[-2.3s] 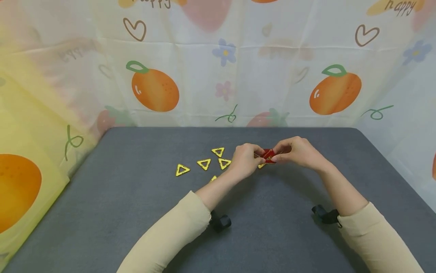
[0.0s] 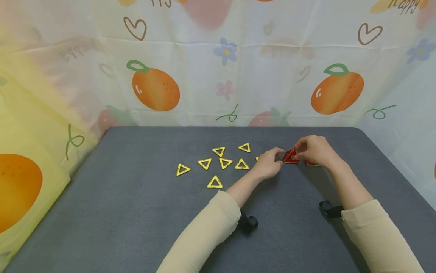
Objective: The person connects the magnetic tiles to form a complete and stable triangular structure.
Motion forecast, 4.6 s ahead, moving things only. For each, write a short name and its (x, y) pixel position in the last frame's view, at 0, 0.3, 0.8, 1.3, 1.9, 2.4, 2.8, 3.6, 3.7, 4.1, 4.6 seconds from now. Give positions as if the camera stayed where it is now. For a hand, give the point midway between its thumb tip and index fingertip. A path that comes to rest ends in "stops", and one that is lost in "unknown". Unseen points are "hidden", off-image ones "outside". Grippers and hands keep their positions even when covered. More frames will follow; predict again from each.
yellow and red triangular tile: (215, 183) (215, 183) (215, 183) (215, 183) (215, 183) (215, 184) (216, 184) (226, 193) (231, 198) (243, 212) (243, 218)
left hand: (279, 155) (258, 141) (215, 151) (211, 177) (210, 180) (212, 181) (212, 181) (223, 187) (228, 191) (238, 204) (239, 209)
right hand: (290, 153) (284, 146) (263, 149) (254, 158) (252, 160) stops

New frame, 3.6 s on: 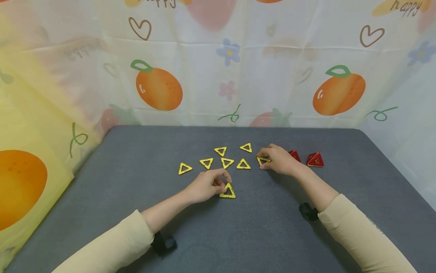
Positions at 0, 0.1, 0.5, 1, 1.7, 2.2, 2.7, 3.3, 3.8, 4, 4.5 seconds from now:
yellow and red triangular tile: (228, 192) (233, 197) (245, 211) (245, 216) stops
yellow and red triangular tile: (263, 162) (263, 162) (263, 162) (263, 162) (263, 162) (263, 162) (263, 161) (257, 168) (252, 198) (252, 204) (251, 207)
left hand: (225, 187) (229, 190) (239, 203) (240, 208) (236, 209) (237, 213) stops
right hand: (254, 162) (254, 162) (254, 162) (254, 162) (254, 162) (254, 162) (253, 162) (250, 165) (246, 196) (246, 202) (244, 205)

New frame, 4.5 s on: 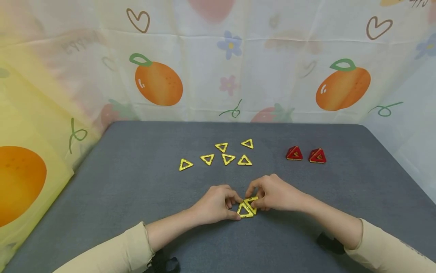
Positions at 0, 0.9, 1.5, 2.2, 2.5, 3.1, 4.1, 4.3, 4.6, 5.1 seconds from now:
left hand: (237, 211) (236, 211) (235, 211) (220, 191) (201, 171) (179, 162) stops

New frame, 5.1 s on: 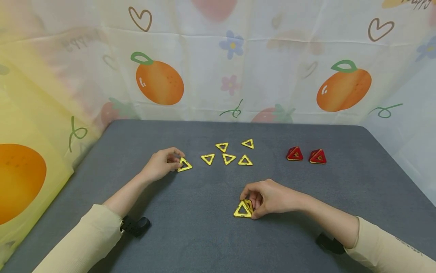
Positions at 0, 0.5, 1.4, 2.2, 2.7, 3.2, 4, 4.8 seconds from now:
yellow and red triangular tile: (184, 165) (193, 165) (222, 186) (233, 201) (237, 202) (238, 204) stops
left hand: (180, 161) (189, 160) (218, 184) (229, 199) (231, 203) (233, 206) (236, 208) (235, 210)

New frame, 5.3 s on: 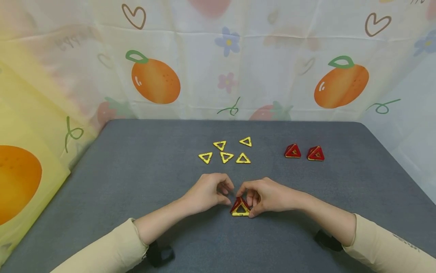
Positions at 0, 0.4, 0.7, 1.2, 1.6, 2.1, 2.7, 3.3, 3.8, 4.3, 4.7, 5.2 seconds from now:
yellow and red triangular tile: (206, 157) (206, 157) (206, 157) (206, 157) (206, 157) (205, 157) (204, 155) (213, 159) (225, 179) (236, 195) (241, 204) (242, 209)
left hand: (228, 196) (213, 167) (202, 155) (197, 152) (202, 155) (203, 157) (201, 156) (213, 160) (224, 181) (233, 196) (236, 206) (238, 209)

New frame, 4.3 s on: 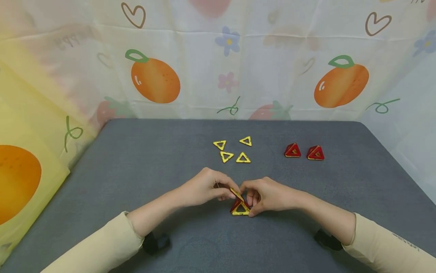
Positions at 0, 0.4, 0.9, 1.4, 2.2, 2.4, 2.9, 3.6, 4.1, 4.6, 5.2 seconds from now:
yellow and red triangular tile: (240, 209) (241, 210) (241, 211) (242, 210) (239, 211) (239, 211) (240, 212) (241, 210) (244, 194) (253, 172) (273, 151)
yellow and red triangular tile: (244, 205) (244, 205) (246, 207) (246, 207) (243, 205) (244, 205) (244, 206) (244, 204) (247, 188) (257, 167) (276, 147)
yellow and red triangular tile: (236, 205) (237, 206) hidden hidden (237, 203) (237, 203) (238, 203) (238, 202) (242, 186) (251, 166) (271, 146)
yellow and red triangular tile: (236, 195) (241, 203) (242, 208) (243, 207) (239, 208) (240, 208) (240, 209) (241, 207) (245, 192) (254, 169) (274, 149)
left hand: (233, 196) (236, 206) (238, 209) (238, 210) (232, 208) (233, 208) (233, 209) (234, 207) (238, 191) (247, 170) (264, 148)
right hand: (239, 207) (238, 207) (239, 207) (240, 207) (242, 210) (243, 210) (243, 210) (243, 209) (246, 195) (254, 174) (272, 151)

